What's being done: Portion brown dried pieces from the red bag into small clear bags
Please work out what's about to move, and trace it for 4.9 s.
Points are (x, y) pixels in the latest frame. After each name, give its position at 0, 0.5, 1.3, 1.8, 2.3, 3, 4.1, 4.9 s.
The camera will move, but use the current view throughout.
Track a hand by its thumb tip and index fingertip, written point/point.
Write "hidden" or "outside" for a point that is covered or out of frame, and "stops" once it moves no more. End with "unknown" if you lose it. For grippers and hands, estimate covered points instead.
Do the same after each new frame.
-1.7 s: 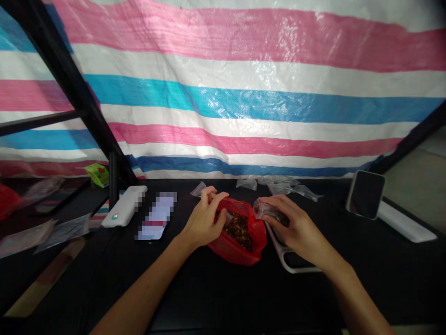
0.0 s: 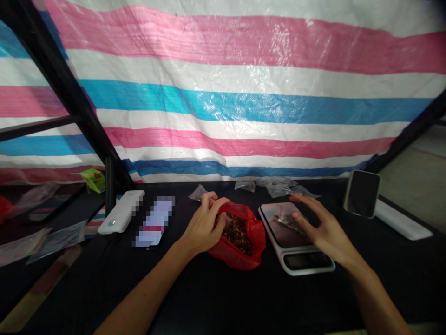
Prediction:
small clear zip bag: (291, 221) (291, 221) (291, 220) (272, 215) (241, 217) (279, 211) (296, 221) (296, 222)
right hand: (293, 213)/(290, 196) (315, 210)/(310, 206) (295, 220)/(295, 206) (268, 218)/(258, 204) (245, 221)/(228, 206) (271, 211)/(265, 199) (317, 229)/(302, 205) (288, 225)/(287, 209)

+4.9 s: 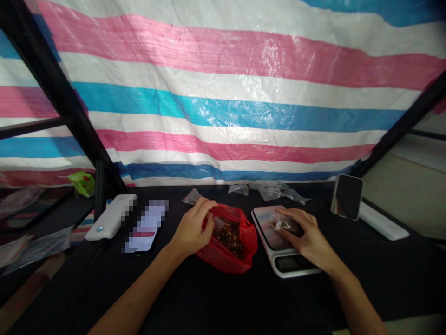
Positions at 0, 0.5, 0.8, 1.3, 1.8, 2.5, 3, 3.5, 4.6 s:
small clear zip bag: (286, 224) (245, 225) (243, 225) (283, 214) (283, 223) (283, 223) (283, 222) (241, 227) (278, 222)
left hand: (211, 215)/(219, 208) (209, 214)/(218, 207) (210, 214)/(218, 207) (210, 215)/(219, 207) (205, 209)/(212, 201) stops
right hand: (278, 227)/(277, 211) (245, 228)/(230, 208) (242, 228)/(229, 209) (272, 216)/(267, 201) (304, 219)/(301, 198) (299, 227)/(297, 202) (279, 224)/(274, 209) (239, 230)/(226, 209) (275, 227)/(268, 204)

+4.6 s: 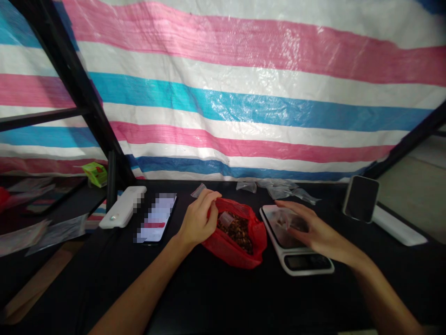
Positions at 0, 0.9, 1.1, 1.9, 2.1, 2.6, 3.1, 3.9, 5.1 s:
small clear zip bag: (289, 221) (294, 225) (294, 225) (228, 203) (231, 209) (223, 210) (222, 207) (220, 207) (223, 214)
left hand: (215, 204)/(223, 198) (210, 201)/(218, 197) (212, 202)/(219, 198) (228, 214)/(230, 193) (233, 217)/(237, 201) (222, 202)/(216, 188) (221, 195)/(220, 197) (214, 195)/(216, 199) (223, 201)/(224, 202)
right hand: (286, 225)/(279, 202) (323, 224)/(320, 202) (302, 231)/(295, 208) (219, 202)/(227, 191) (227, 202)/(233, 199) (228, 198)/(229, 204) (230, 197)/(233, 202) (227, 198)/(228, 202) (229, 203)/(227, 205)

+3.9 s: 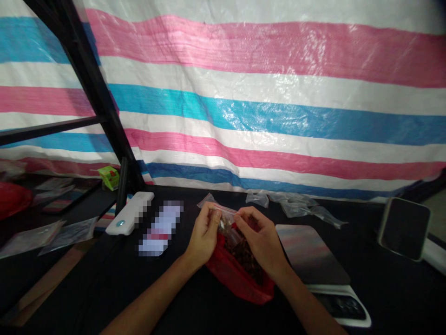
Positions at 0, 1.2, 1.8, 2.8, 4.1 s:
small clear zip bag: (226, 223) (231, 231) (218, 213) (212, 206) hidden
small clear zip bag: hidden hidden hidden (295, 211) (216, 215)
left hand: (221, 210)/(222, 214) (230, 218)/(232, 219) (211, 198)/(211, 197) (212, 214)/(216, 209) (226, 222)/(226, 201)
right hand: (235, 215)/(236, 220) (237, 221)/(234, 223) (250, 215)/(244, 205) (292, 215)/(285, 212) (235, 238)/(226, 232)

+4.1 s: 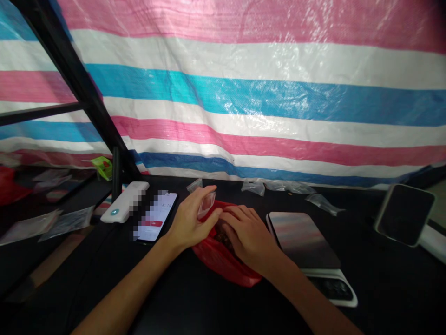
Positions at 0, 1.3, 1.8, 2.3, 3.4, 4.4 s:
red plastic bag of brown dried pieces: (226, 248) (235, 242) (240, 235) (240, 235) (234, 235) (243, 242)
small clear zip bag: (206, 204) (201, 280) (243, 288) (245, 304) (202, 267) (204, 244)
left hand: (217, 210)/(217, 190) (220, 264)/(200, 259) (262, 274)/(231, 260) (260, 286)/(229, 273) (225, 272)/(200, 245) (213, 255)/(211, 233)
right hand: (226, 226)/(217, 220) (257, 231)/(239, 226) (255, 226)/(245, 218) (250, 233)/(240, 225) (257, 225)/(240, 218) (241, 237)/(231, 226)

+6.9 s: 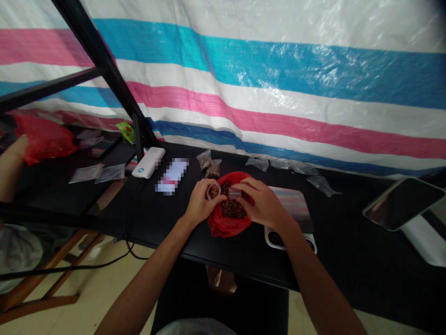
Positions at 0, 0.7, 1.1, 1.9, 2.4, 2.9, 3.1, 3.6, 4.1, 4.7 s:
red plastic bag of brown dried pieces: (231, 206) (231, 206) (237, 193) (235, 190) (234, 191) (231, 190) (230, 191) (228, 191) (242, 191) (238, 189)
small clear zip bag: (213, 192) (215, 220) (203, 205) (208, 203) (206, 201) (204, 202) (205, 203) (203, 200) (223, 182) (217, 181)
small clear plastic scoop: (235, 194) (239, 183) (264, 176) (240, 191) (237, 191) (237, 192) (237, 194) (238, 192) (243, 190) (248, 188)
left hand: (226, 196)/(217, 188) (227, 219)/(217, 220) (211, 200)/(204, 197) (219, 196)/(209, 198) (216, 201)/(208, 201) (211, 196)/(210, 202) (211, 197)/(211, 202) (209, 198)/(207, 201) (234, 187)/(224, 181) (221, 179)/(218, 178)
right hand: (241, 198)/(231, 189) (242, 189)/(237, 178) (266, 182)/(264, 169) (246, 196)/(237, 189) (240, 198)/(234, 184) (237, 199)/(235, 190) (238, 199)/(234, 191) (238, 197)/(233, 188) (255, 189)/(248, 180) (252, 191)/(247, 185)

